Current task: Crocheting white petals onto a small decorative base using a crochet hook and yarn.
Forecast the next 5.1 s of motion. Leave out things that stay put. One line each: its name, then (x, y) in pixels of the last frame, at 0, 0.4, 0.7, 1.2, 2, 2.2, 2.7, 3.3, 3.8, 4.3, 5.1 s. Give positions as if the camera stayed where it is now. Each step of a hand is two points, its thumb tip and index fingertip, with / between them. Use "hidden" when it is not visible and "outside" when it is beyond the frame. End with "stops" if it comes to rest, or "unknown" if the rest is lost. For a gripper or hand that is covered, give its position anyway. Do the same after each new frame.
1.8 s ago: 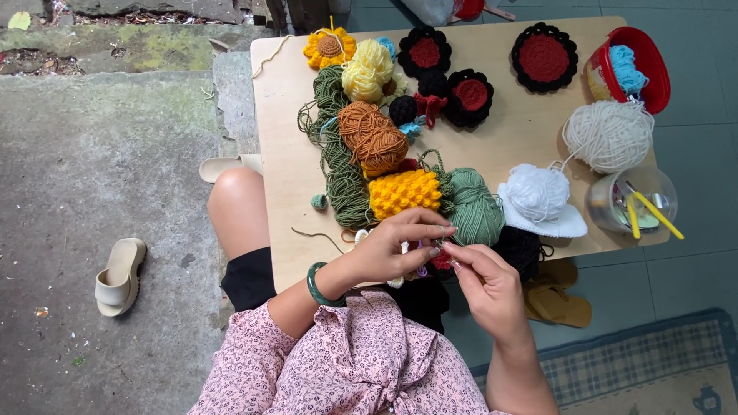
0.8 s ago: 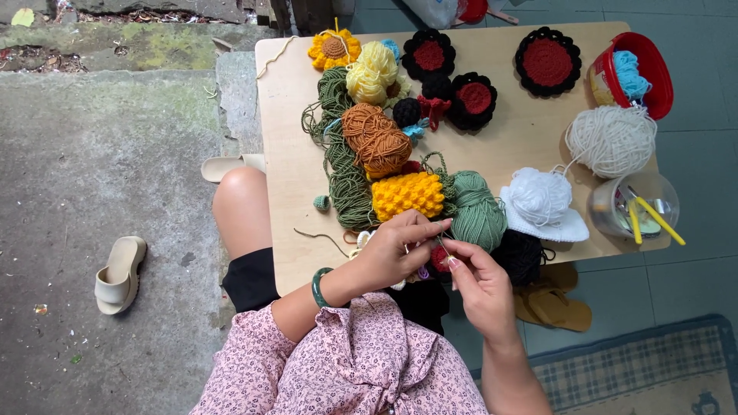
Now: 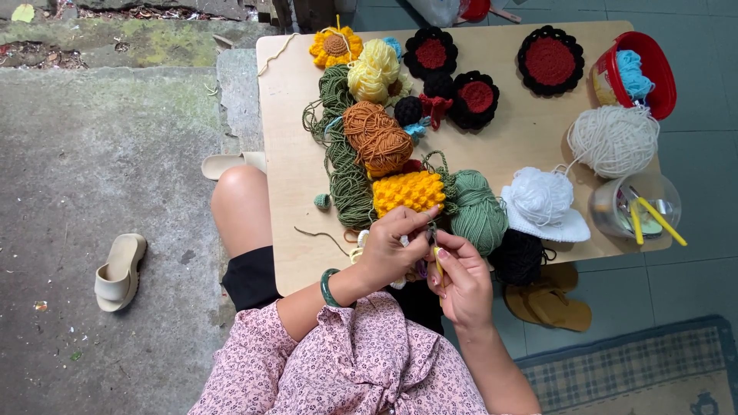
yellow-handled crochet hook: (437, 259) (435, 246) (438, 245) (437, 242) (444, 252) (446, 248) (444, 250) (448, 252) (454, 262) (459, 260) (482, 235)
small green crochet piece: (431, 233) (430, 234) (430, 232) (428, 229) (430, 234) (433, 232) (432, 236) (428, 236) (435, 241) (452, 241) (479, 230)
sage green yarn ball: (477, 211) (477, 211) (477, 211) (477, 211) (477, 211) (477, 211) (477, 211) (477, 211) (477, 211) (477, 211) (466, 234)
left hand: (426, 232)/(433, 208) (426, 235)/(430, 212) (426, 234)/(429, 209) (423, 232)/(427, 210) (428, 231)/(437, 214) (431, 233)/(438, 217) (432, 236)/(438, 218) (426, 233)/(436, 219) (430, 241)/(440, 228) (437, 251)/(448, 242) (440, 229)/(453, 219)
right hand: (440, 253)/(438, 237) (440, 250)/(440, 234) (441, 248)/(440, 228) (444, 246)/(436, 227) (448, 254)/(439, 233) (448, 252)/(442, 230) (447, 256)/(443, 235) (450, 252)/(443, 244) (457, 261)/(451, 243) (464, 259)/(458, 233) (485, 240)/(486, 217)

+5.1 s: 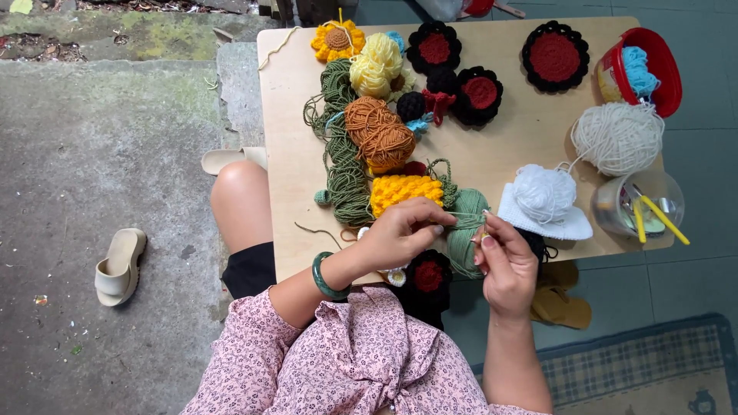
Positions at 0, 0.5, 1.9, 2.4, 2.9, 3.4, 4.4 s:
yellow-handled crochet hook: (483, 234) (500, 183) (458, 256) (450, 253) (453, 247) (455, 250) (462, 246)
small green crochet piece: (481, 228) (497, 179) (445, 243) (445, 248) (442, 240) (435, 241) (452, 240)
sage green yarn ball: (467, 233) (470, 185) (472, 196) stops
left hand: (442, 228)/(455, 218) (465, 262)/(476, 241) (444, 250)/(457, 226) (434, 241)/(465, 224) (438, 245)/(449, 218) stops
right hand: (486, 239)/(488, 216) (503, 185)/(508, 165) (462, 259)/(456, 237) (456, 256)/(451, 239) (453, 253)/(460, 234) (458, 253)/(453, 246) (464, 254)/(463, 235)

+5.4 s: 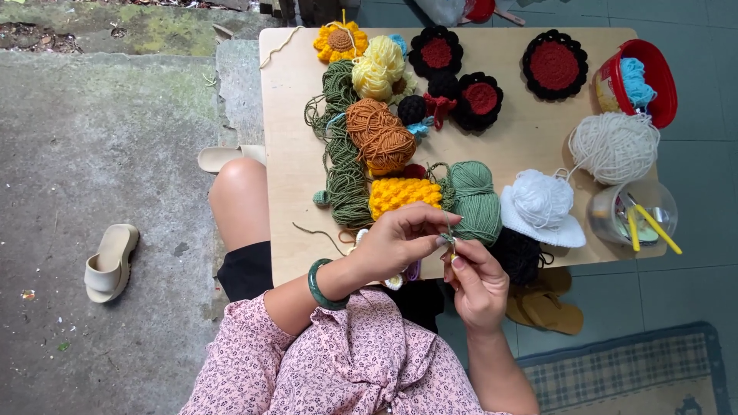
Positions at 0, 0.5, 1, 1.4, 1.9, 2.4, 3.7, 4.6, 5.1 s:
yellow-handled crochet hook: (453, 254) (459, 253) (456, 254) (454, 253) (451, 248) (450, 245) (443, 242) (451, 252) (450, 256)
left hand: (445, 241)/(455, 219) (449, 247)/(458, 221) (449, 249)/(456, 219) (445, 242)/(451, 215) (439, 239)/(443, 216) (439, 236)/(443, 214) (438, 236)/(440, 206) (436, 245)/(444, 225) (444, 243)/(452, 221)
right hand: (457, 261)/(457, 243) (461, 259)/(461, 240) (457, 259)/(458, 238) (456, 258)/(456, 237) (459, 255)/(449, 238) (458, 251)/(448, 233) (445, 244)/(447, 229) (452, 256)/(449, 233) (453, 260)/(450, 237)

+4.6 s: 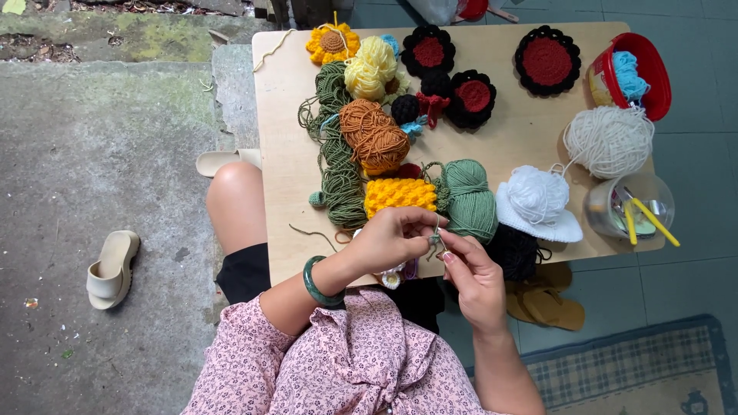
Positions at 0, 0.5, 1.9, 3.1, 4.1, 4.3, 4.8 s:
left hand: (430, 243)/(438, 223) (438, 241)/(445, 219) (428, 239)/(443, 217) (433, 249)/(443, 232) (433, 227)/(443, 220) stops
right hand: (447, 254)/(443, 231) (448, 259)/(444, 235) (454, 256)/(451, 246) (464, 262)/(445, 248) (454, 244)/(442, 226) stops

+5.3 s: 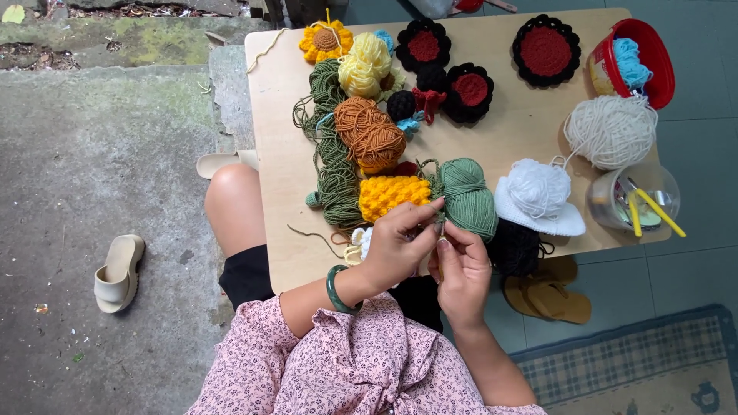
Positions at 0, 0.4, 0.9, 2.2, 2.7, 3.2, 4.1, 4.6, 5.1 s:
yellow-handled crochet hook: (441, 246) (443, 238) (453, 245) (463, 258) (473, 255) (472, 253) (467, 257) (463, 254) (464, 251)
small green crochet piece: (441, 231) (436, 225) (440, 233) (461, 232) (448, 230) (445, 228) (442, 231) (452, 239) (452, 236)
left hand: (436, 226)/(439, 202) (427, 226)/(437, 201) (440, 240)/(452, 221) (459, 233)/(470, 213) (448, 232)/(457, 198) (446, 230)/(455, 202) (440, 231)/(459, 212) (445, 244)/(464, 221) (452, 246)/(463, 219)
right hand: (444, 243)/(445, 226) (450, 240)/(440, 221) (456, 250)/(453, 223) (472, 246)/(473, 229) (465, 243)/(466, 235) (468, 246)/(467, 237) (466, 255)/(462, 245) (466, 260)/(462, 239) (466, 257)/(464, 235)

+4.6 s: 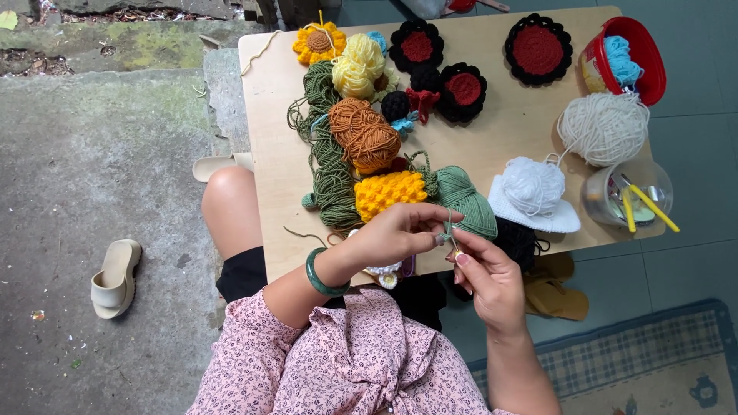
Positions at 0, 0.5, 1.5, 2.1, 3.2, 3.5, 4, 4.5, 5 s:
yellow-handled crochet hook: (458, 251) (459, 248) hidden (445, 252) (449, 243) (473, 239) (468, 260) (461, 237) (459, 239)
left hand: (440, 241)/(458, 218) (446, 243)/(457, 216) (436, 233)/(448, 224) (439, 223)/(446, 208) (435, 234)/(447, 216) (440, 232)/(455, 205) (454, 225)/(480, 211) (446, 226)/(459, 194) (440, 223)/(455, 197)
right hand: (461, 257)/(456, 236) (461, 254)/(458, 232) (463, 249)/(448, 232) (449, 240)/(450, 227) (454, 248)/(448, 224) (475, 244)/(472, 220) (466, 238)/(461, 225) (463, 240)/(466, 225) (462, 241)/(460, 229)

